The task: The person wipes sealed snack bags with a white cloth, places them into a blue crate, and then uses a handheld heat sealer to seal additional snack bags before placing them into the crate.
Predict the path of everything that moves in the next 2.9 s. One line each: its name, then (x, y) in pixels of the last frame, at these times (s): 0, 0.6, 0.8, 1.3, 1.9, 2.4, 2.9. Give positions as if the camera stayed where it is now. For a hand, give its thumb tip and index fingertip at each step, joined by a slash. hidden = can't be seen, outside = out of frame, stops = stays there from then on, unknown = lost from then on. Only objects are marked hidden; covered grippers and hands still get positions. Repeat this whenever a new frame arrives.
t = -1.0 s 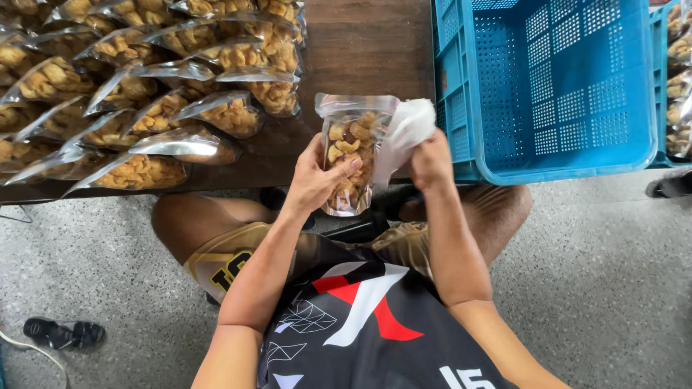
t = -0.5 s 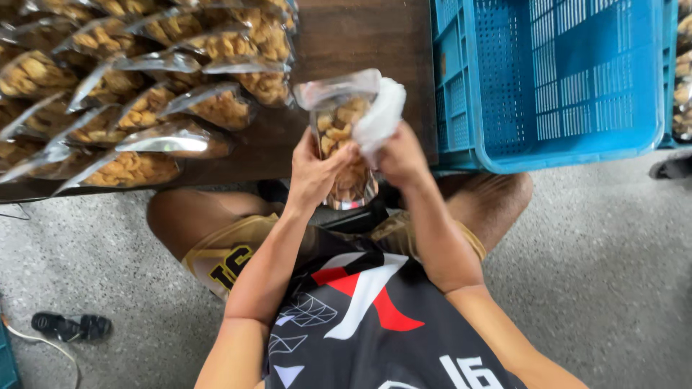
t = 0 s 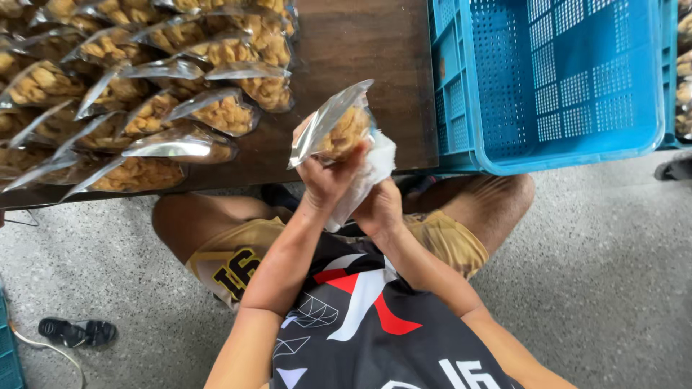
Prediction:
clear snack bag: (335, 129) (318, 147) (289, 145) (278, 110) stops
white cloth: (368, 176) (361, 176) (323, 168) (362, 112) (375, 104) (377, 96) (377, 96)
empty blue plastic crate: (560, 78) (560, 78) (560, 78) (560, 78) (560, 78) (555, 44) (604, 11)
left hand: (366, 139)/(324, 111) (338, 164)/(303, 133) (301, 148)/(276, 129) (283, 149)/(268, 142) (416, 91)/(425, 94) (478, 66)/(445, 39) (487, 69)/(466, 35)
right hand: (378, 162)/(360, 149) (357, 174)/(364, 146) (316, 152)/(320, 124) (381, 97)/(392, 62) (432, 108)/(445, 79) (596, 29)/outside outside

